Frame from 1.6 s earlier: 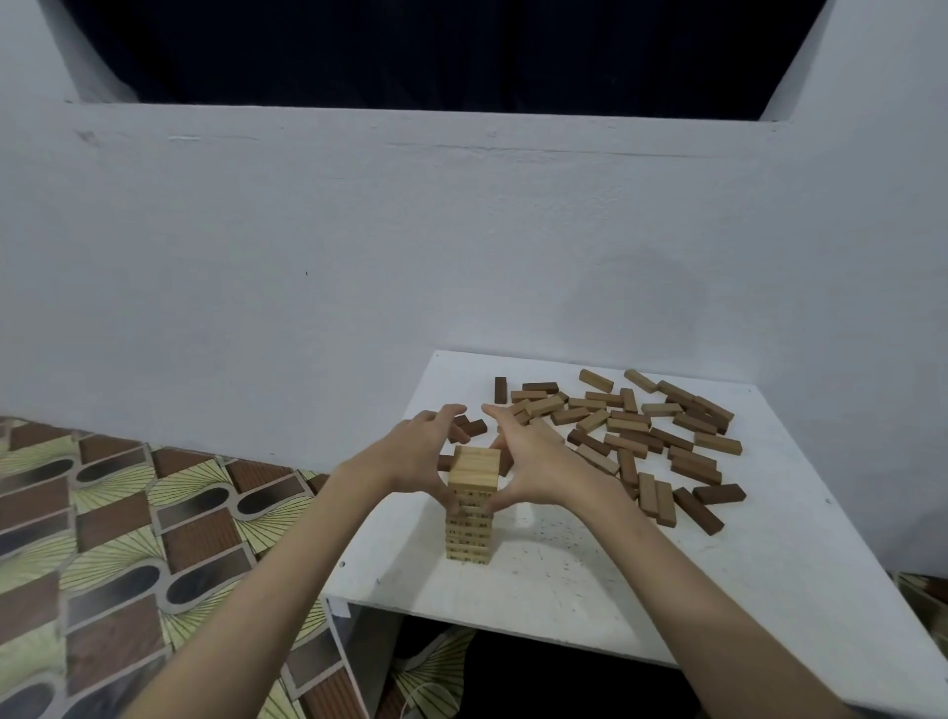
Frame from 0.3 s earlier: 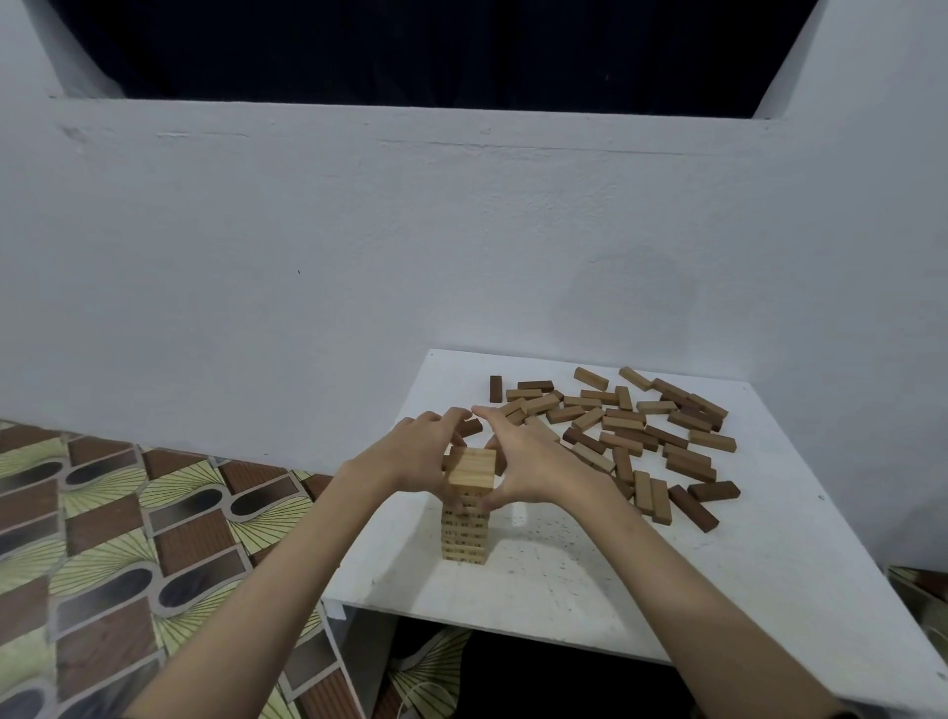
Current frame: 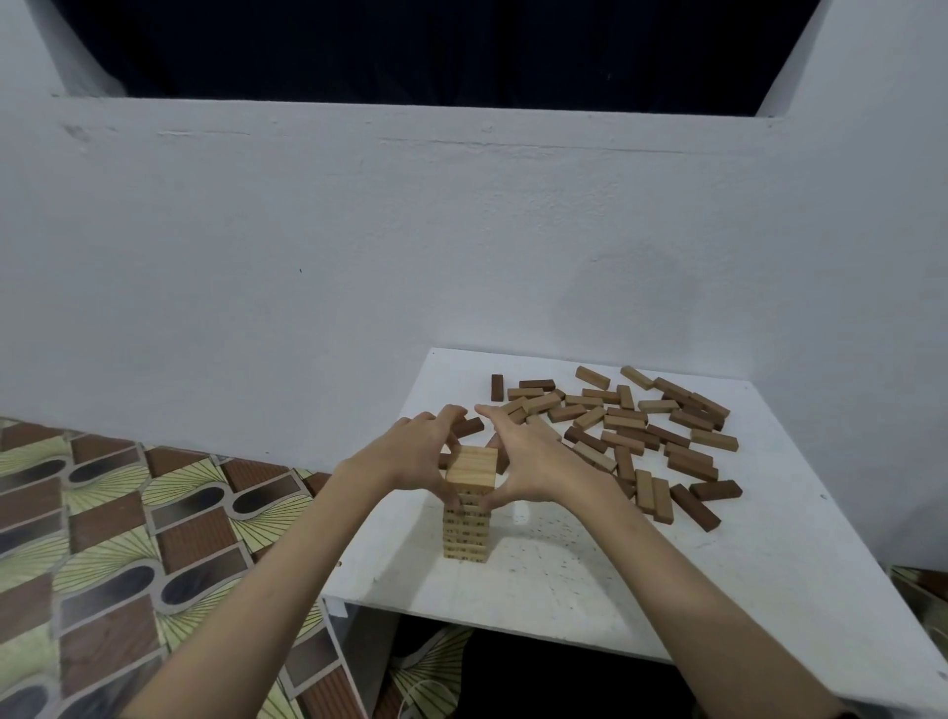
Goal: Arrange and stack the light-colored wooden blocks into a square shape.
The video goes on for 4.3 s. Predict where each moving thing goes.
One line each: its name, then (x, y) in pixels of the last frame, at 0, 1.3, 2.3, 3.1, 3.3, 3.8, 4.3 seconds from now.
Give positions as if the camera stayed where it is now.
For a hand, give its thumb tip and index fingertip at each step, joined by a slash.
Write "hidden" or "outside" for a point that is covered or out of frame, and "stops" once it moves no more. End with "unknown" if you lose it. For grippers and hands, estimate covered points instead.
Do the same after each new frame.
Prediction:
light wooden block tower: (470, 503) (470, 503) (470, 503) (469, 502) (469, 502) (467, 502) (445, 494)
left hand: (464, 505)/(468, 409) (429, 458)/(447, 439) (413, 490)/(426, 487) (428, 504)/(474, 508) (429, 507)/(477, 511) (429, 505)/(477, 509) (405, 495)/(456, 498)
right hand: (476, 508)/(470, 402) (476, 479)/(525, 434) (513, 508)/(471, 501) (498, 512)/(460, 498) (496, 514)/(462, 500) (493, 517)/(461, 500) (469, 499)/(442, 490)

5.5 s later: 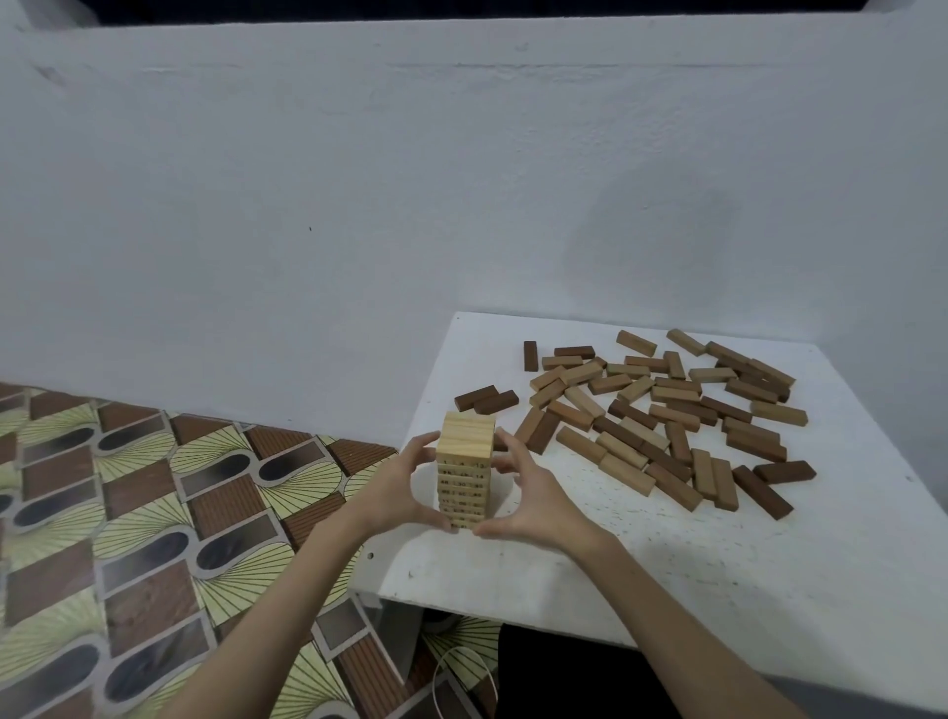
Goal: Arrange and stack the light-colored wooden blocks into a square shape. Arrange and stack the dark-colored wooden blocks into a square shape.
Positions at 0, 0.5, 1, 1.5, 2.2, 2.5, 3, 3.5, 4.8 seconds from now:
reddish-brown wooden block: (674, 488) (674, 488) (674, 488) (674, 488) (674, 488) (674, 488) (674, 488) (685, 498) (686, 526)
medium-brown wooden block: (627, 474) (627, 474) (627, 474) (627, 474) (627, 474) (627, 474) (627, 474) (638, 490) (647, 531)
brown wooden block: (581, 445) (581, 445) (581, 445) (581, 445) (581, 445) (581, 445) (581, 445) (587, 448) (644, 563)
left hand: (458, 529)/(443, 433) (461, 519)/(451, 433) (463, 520)/(454, 435) (462, 523)/(453, 437) (464, 495)/(438, 409) (449, 392)/(459, 378) (627, 494)/(640, 483) (655, 496)/(631, 461) (638, 557)/(630, 475)
right hand: (468, 532)/(497, 427) (465, 517)/(486, 425) (462, 516)/(485, 423) (459, 517)/(484, 421) (481, 524)/(513, 418) (573, 473)/(573, 447) (697, 518)/(684, 504) (679, 512)/(674, 483) (665, 570)/(694, 463)

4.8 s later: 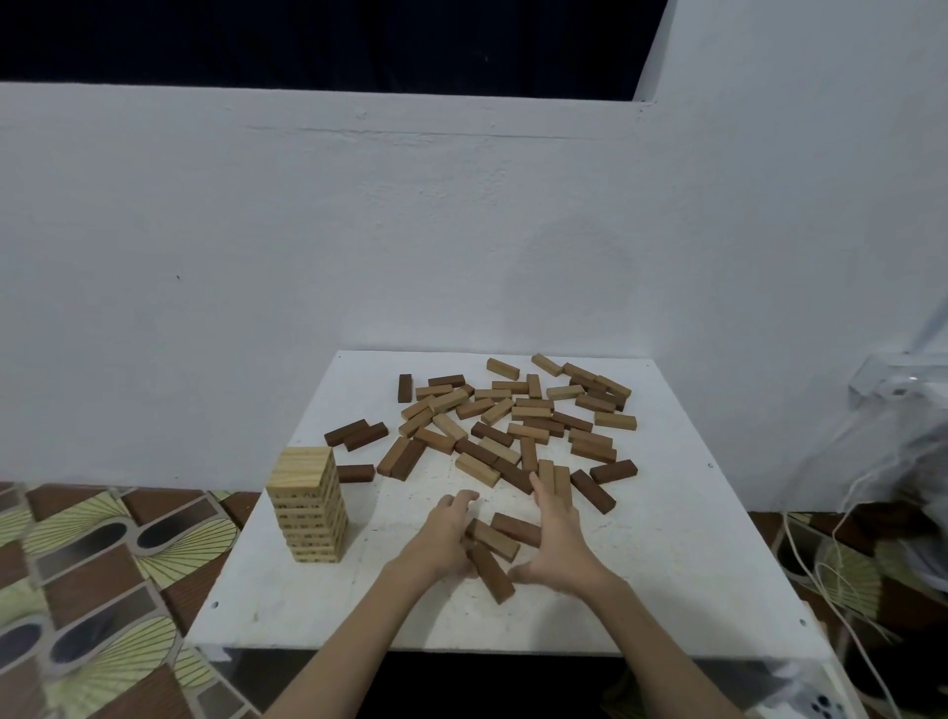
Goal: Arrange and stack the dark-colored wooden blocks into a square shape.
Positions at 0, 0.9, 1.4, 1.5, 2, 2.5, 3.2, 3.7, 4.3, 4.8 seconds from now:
reddish-brown wooden block: (517, 529) (523, 504) (518, 501) (515, 506) (517, 504) (518, 503) (612, 518) (659, 519) stops
medium-brown wooden block: (493, 540) (515, 527) (520, 523) (519, 522) (516, 518) (517, 519) (614, 535) (663, 535) stops
brown wooden block: (490, 571) (521, 546) (521, 541) (517, 540) (516, 536) (519, 537) (620, 554) (669, 554) stops
left hand: (481, 565)/(478, 490) (491, 535)/(478, 496) (510, 554)/(496, 476) (505, 551)/(486, 483) (501, 547)/(482, 496) (499, 544)/(483, 497) (599, 568)/(574, 520) (650, 564)/(617, 519) stops
right hand: (502, 573)/(531, 472) (531, 549)/(538, 493) (542, 553)/(545, 489) (543, 556)/(543, 491) (544, 548)/(549, 502) (547, 541)/(551, 506) (646, 555)/(652, 524) (692, 558)/(700, 525) stops

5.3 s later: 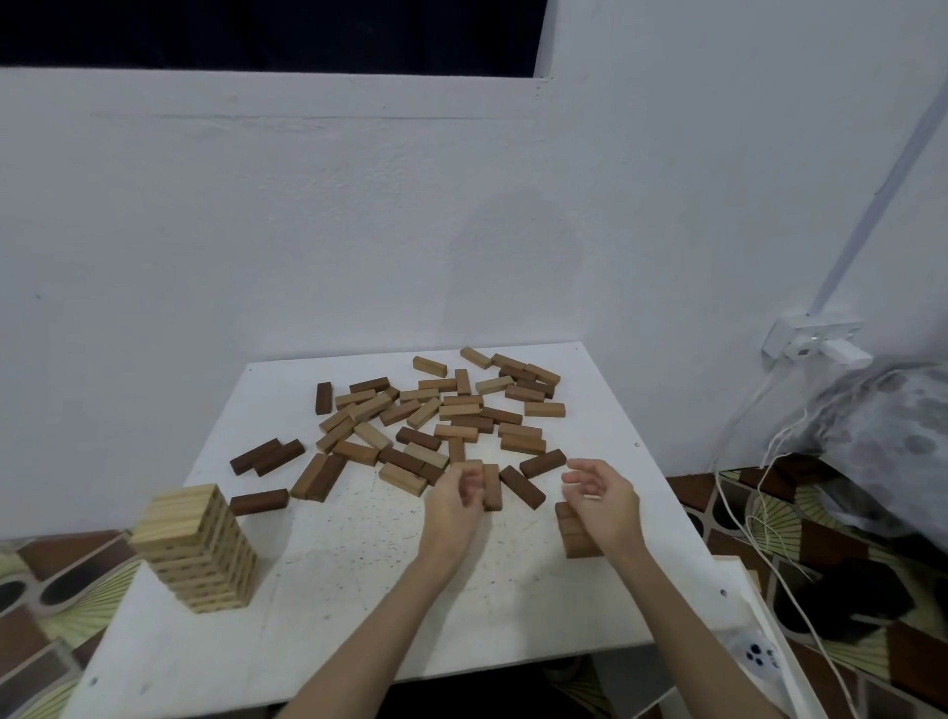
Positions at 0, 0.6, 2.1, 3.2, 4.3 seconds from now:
row of three brown wooden blocks: (493, 486) (494, 484) (420, 547) stops
left hand: (477, 491)/(482, 473) (460, 487)/(471, 471) (384, 531)/(389, 525) (426, 577)/(409, 500) (423, 584)/(415, 494)
right hand: (571, 489)/(566, 467) (520, 489)/(515, 454) (447, 553)/(450, 510) (424, 583)/(423, 482) (423, 589)/(417, 485)

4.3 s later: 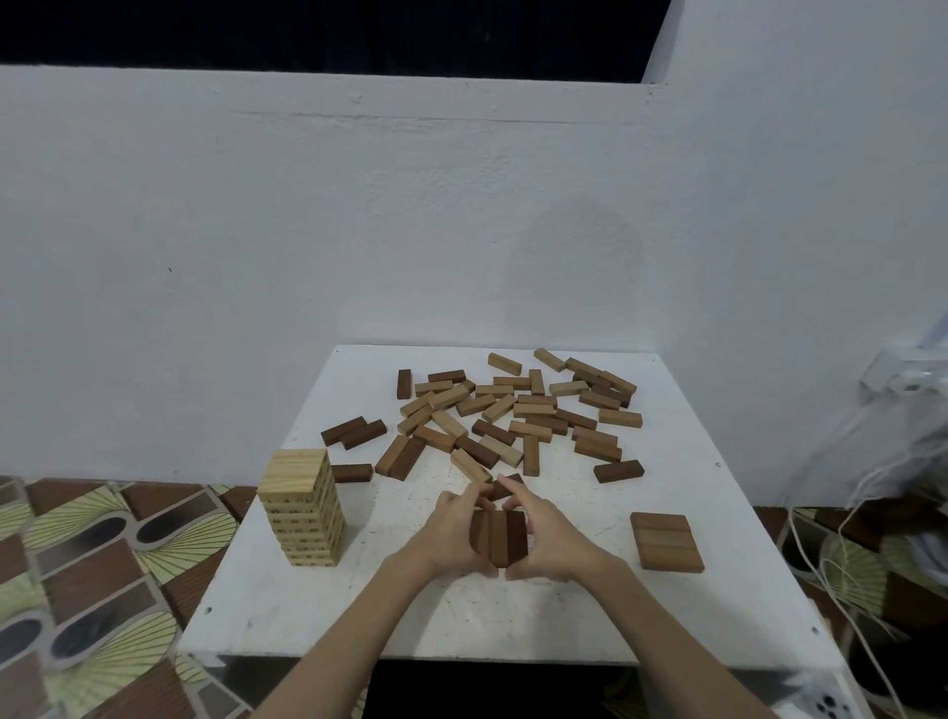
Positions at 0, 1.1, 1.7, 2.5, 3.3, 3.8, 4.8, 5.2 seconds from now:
row of three brown wooden blocks: (499, 537) (617, 522) (663, 535) stops
left hand: (500, 572)/(494, 486) (638, 551)/(601, 462) (687, 561)/(644, 472) (667, 576)/(633, 479) (675, 575)/(632, 477) (668, 581)/(626, 479) (632, 455)/(615, 503) (634, 453)/(615, 497)
right hand: (500, 577)/(497, 476) (622, 553)/(612, 460) (672, 565)/(665, 468) (679, 574)/(662, 472) (665, 575)/(646, 470) (679, 581)/(659, 468) (703, 464)/(706, 498) (698, 452)/(700, 487)

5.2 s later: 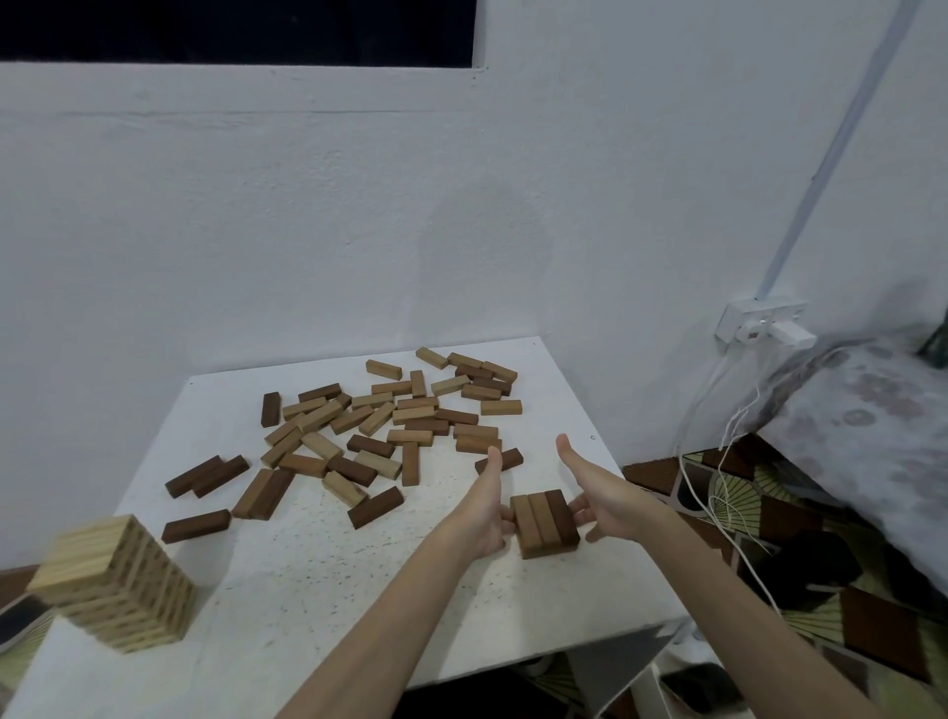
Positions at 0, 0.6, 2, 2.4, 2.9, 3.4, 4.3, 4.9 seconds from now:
tan wooden block: (345, 489) (345, 489) (350, 491) (353, 501) (357, 514) (361, 526) (375, 569) (382, 570)
dark brown wooden block: (376, 508) (376, 508) (379, 506) (380, 505) (379, 515) (379, 530) (384, 548) (377, 549)
brown wooden block: (410, 464) (410, 464) (410, 465) (417, 482) (409, 510) (398, 518) (388, 528) (370, 532)
left hand: (498, 447)/(493, 491) (494, 455)/(492, 506) (398, 514)/(369, 487) (374, 506)/(364, 493) (349, 503)/(354, 479) (338, 517)/(347, 494) (364, 581)/(369, 497) (370, 590)/(337, 515)
right hand: (556, 435)/(571, 465) (564, 442)/(580, 475) (417, 486)/(407, 441) (415, 501)/(424, 446) (415, 525)/(436, 472) (411, 532)/(422, 480) (358, 580)/(412, 478) (412, 551)/(426, 501)

